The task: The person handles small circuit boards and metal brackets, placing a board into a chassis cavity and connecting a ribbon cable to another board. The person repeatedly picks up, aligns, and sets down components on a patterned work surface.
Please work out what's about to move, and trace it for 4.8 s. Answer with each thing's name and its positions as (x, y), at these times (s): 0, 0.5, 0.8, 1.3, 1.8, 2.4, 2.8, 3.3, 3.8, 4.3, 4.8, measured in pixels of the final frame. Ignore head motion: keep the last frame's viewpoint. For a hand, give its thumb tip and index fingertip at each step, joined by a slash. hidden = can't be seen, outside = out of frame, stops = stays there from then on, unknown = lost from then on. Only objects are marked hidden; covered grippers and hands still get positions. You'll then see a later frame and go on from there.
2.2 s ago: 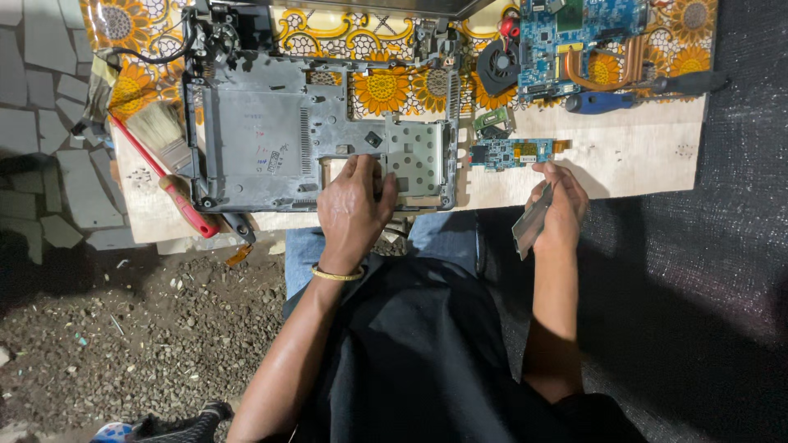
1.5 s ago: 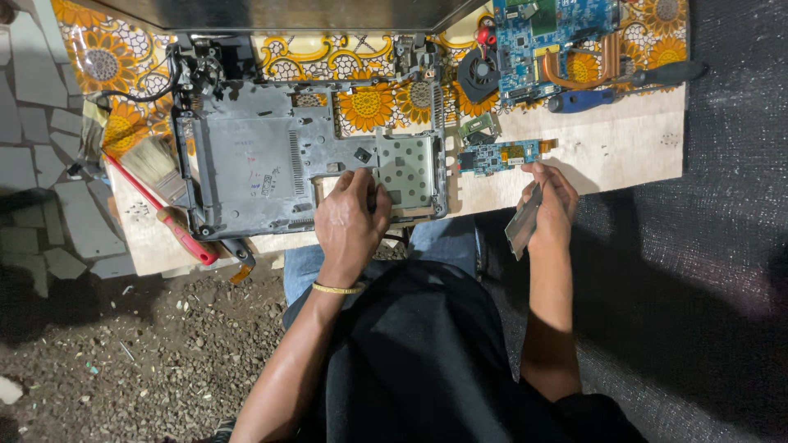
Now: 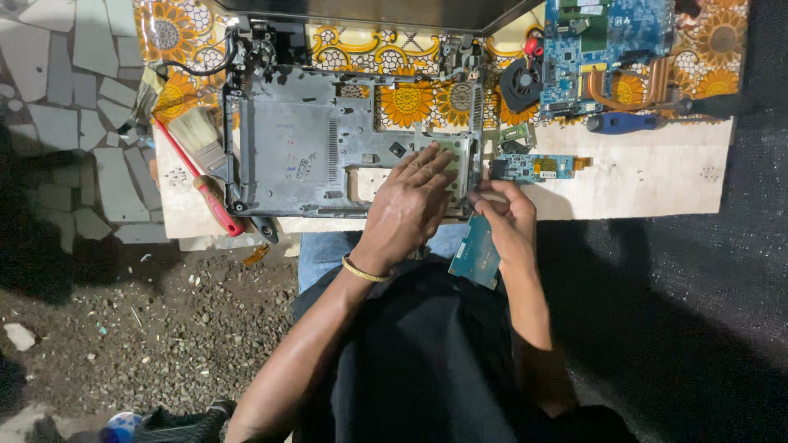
perforated metal bracket: (443, 166) (435, 168) (441, 167) (306, 135) (301, 154) (314, 159) (306, 179) (298, 174) (326, 154) (381, 205) (384, 269)
teal square circuit board: (477, 252) (479, 249) (481, 247) (485, 247) (487, 248) (487, 249) (486, 249) (485, 248) (484, 248) (526, 236) (482, 167)
left hand: (449, 196)/(456, 176) (410, 181)/(403, 166) (417, 179)/(406, 169) (293, 170)/(261, 151) (306, 189)/(309, 178) (311, 189)/(302, 123) (289, 172)/(290, 121) (269, 155)/(277, 146) (292, 147)/(289, 138) (349, 185)/(347, 171) (367, 244)/(373, 232)
right hand: (473, 194)/(476, 182) (473, 192)/(481, 185) (476, 192)/(485, 185) (478, 192)/(486, 185) (479, 191)/(487, 185) (481, 194)/(488, 187) (480, 194)/(488, 187) (479, 193)/(486, 186) (477, 192)/(485, 186) (530, 196)/(523, 190) (507, 163)/(507, 141)

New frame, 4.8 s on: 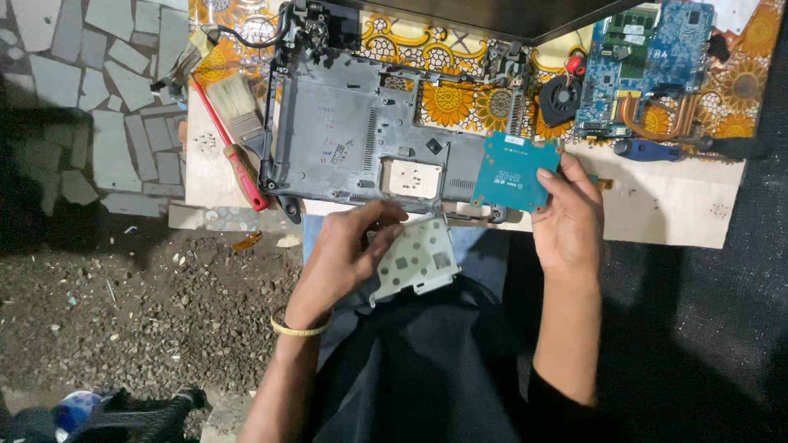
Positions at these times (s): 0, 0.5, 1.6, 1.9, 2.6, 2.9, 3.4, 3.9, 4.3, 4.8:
perforated metal bracket: (415, 260) (410, 296) (409, 292) stops
teal square circuit board: (516, 174) (504, 147) (533, 108) (539, 110) (547, 108) (559, 107) (611, 241) (634, 253) (591, 251) (560, 263)
small blue board with orange ribbon cable: (561, 183) (561, 183) (561, 183) (561, 183) (561, 183) (561, 183) (562, 184) (601, 192) stops
left hand: (400, 232)/(408, 221) (394, 273)/(409, 271) (398, 269)/(407, 267) (399, 267)/(408, 267) (400, 266)/(407, 266) (398, 267)/(407, 266) (403, 272)/(413, 266) stops
right hand: (542, 172)/(545, 151) (508, 123)/(502, 101) (547, 73)/(540, 54) (557, 75)/(552, 54) (569, 74)/(561, 54) (584, 74)/(579, 55) (572, 193)/(578, 161) (612, 209)/(619, 178) (592, 188)/(592, 178) (559, 194)/(537, 187)

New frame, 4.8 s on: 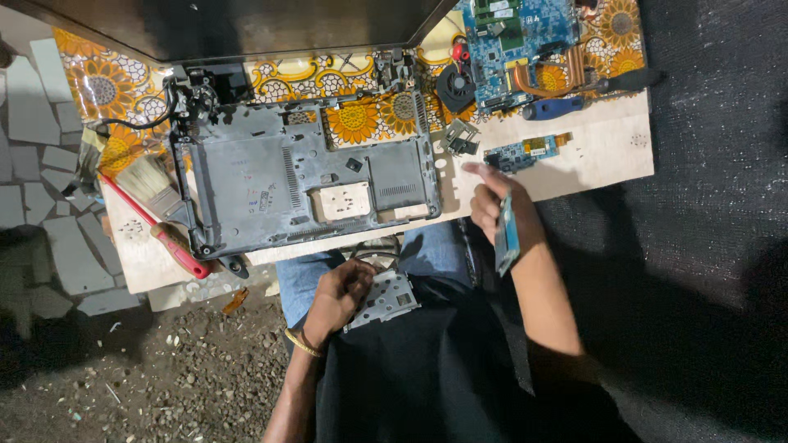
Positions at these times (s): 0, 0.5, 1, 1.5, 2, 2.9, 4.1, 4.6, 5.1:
perforated metal bracket: (383, 300) (379, 298) (380, 294) (373, 293) (368, 301) (248, 188) (369, 126) (364, 129) (235, 120)
teal square circuit board: (506, 234) (518, 133) (607, 51) (528, 140) (534, 151) (505, 207) (491, 209) stops
blue motherboard with copper heat pipe: (523, 47) (527, 25) outside (527, 32) stops
left hand: (369, 283)/(377, 275) (363, 281)/(371, 275) (362, 280)/(371, 275) (354, 277)/(360, 271) (342, 285)/(343, 270) (218, 182)/(224, 161) (334, 121)/(328, 90) (326, 157)/(328, 143) (192, 160)/(185, 153)
right hand: (484, 171)/(463, 170) (516, 74)/(512, 93) outside (522, 78)/(523, 102) (520, 98)/(511, 105) (505, 145)/(498, 147) (498, 146)/(495, 150) stops

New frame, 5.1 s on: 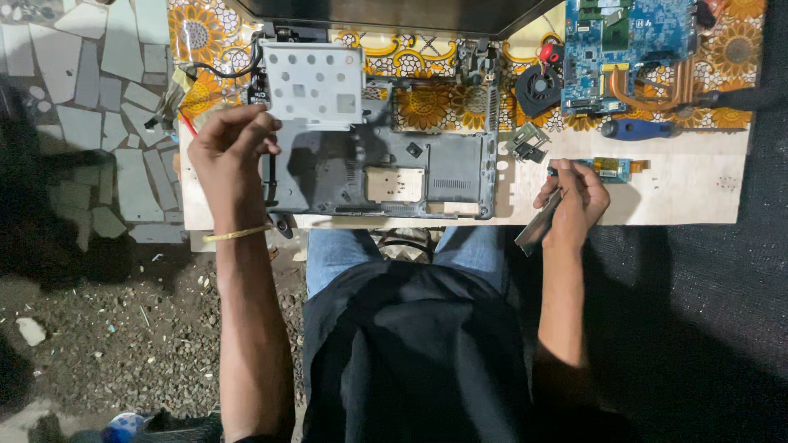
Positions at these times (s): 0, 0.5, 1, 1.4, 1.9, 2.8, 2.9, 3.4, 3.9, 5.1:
perforated metal bracket: (314, 85) (373, 114) (312, 80) (453, 187) (430, 247) (467, 184) (468, 183) (465, 195) (473, 210) (469, 156)
teal square circuit board: (538, 224) (538, 223) (542, 224) (495, 271) (524, 288) (516, 236) (519, 234) (509, 253) (539, 232) (503, 260)
left hand: (268, 116)/(262, 109) (334, 142)/(328, 133) (322, 153)/(308, 145) (462, 241)/(452, 232) (401, 236)/(397, 216) (434, 210)/(421, 197) (434, 203)/(429, 194) (463, 196)/(470, 184) (446, 204)/(448, 188) (409, 150)/(418, 128)
right hand: (563, 158)/(558, 162) (564, 157)/(559, 160) (560, 158)/(553, 162) (471, 194)/(476, 210) (467, 242)/(458, 227) (498, 173)/(504, 166) (500, 171)/(500, 165) (478, 178)/(478, 157) (470, 188)/(460, 172) (505, 172)/(492, 179)

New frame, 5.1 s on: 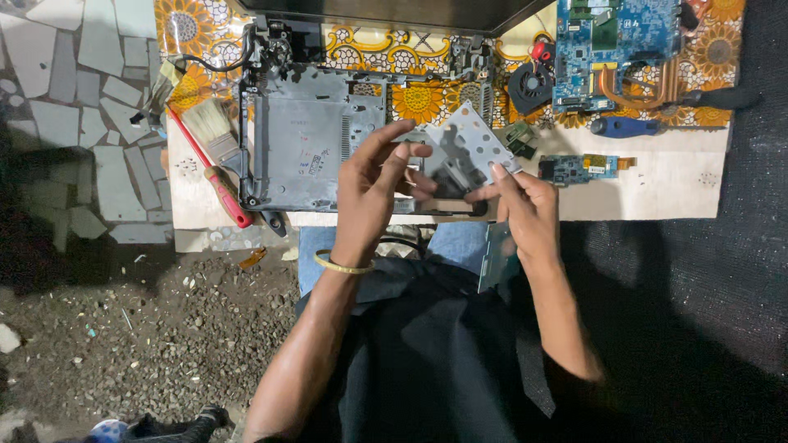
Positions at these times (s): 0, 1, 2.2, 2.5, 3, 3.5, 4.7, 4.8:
perforated metal bracket: (463, 153) (441, 168) (381, 162) (380, 161) (391, 166) (392, 166) (388, 131) (383, 128)
left hand: (404, 146)/(414, 124) (410, 158)/(412, 152) (352, 161)/(351, 160) (352, 159)/(350, 158) (360, 165)/(360, 165) (361, 153)/(357, 138) (367, 115)/(369, 118) (369, 125)/(361, 136)
right hand: (498, 169)/(485, 176) (476, 175)/(470, 192) (489, 182)/(483, 185) (491, 181)/(483, 185) (490, 181)/(484, 185) (489, 184)/(483, 186) stops

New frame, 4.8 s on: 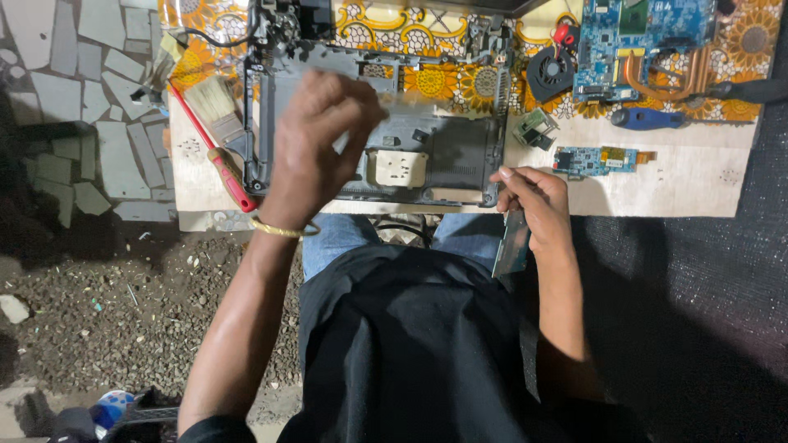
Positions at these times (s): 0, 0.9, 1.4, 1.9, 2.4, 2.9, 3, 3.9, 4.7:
perforated metal bracket: (396, 113) (231, 188) (228, 193) (215, 219) (205, 232) (231, 229) (244, 227) (267, 210) (273, 205)
teal square circuit board: (511, 242) (383, 158) (376, 157) (379, 156) (405, 159) (426, 146) (468, 128) (457, 149) (461, 157)
left hand: (382, 110)/(373, 122) (175, 200)/(167, 201) (173, 208)/(163, 210) (165, 233)/(156, 234) (161, 246)/(151, 248) (186, 237)/(175, 240) (200, 233)/(188, 234) (221, 216)/(212, 215) (227, 205)/(216, 205)
right hand: (503, 172)/(492, 181) (368, 85)/(386, 115) (378, 199)/(363, 130) (403, 190)/(372, 126) (422, 193)/(403, 134) (431, 191)/(421, 117) (497, 154)/(460, 113) (449, 145)/(458, 96) (467, 190)/(445, 135)

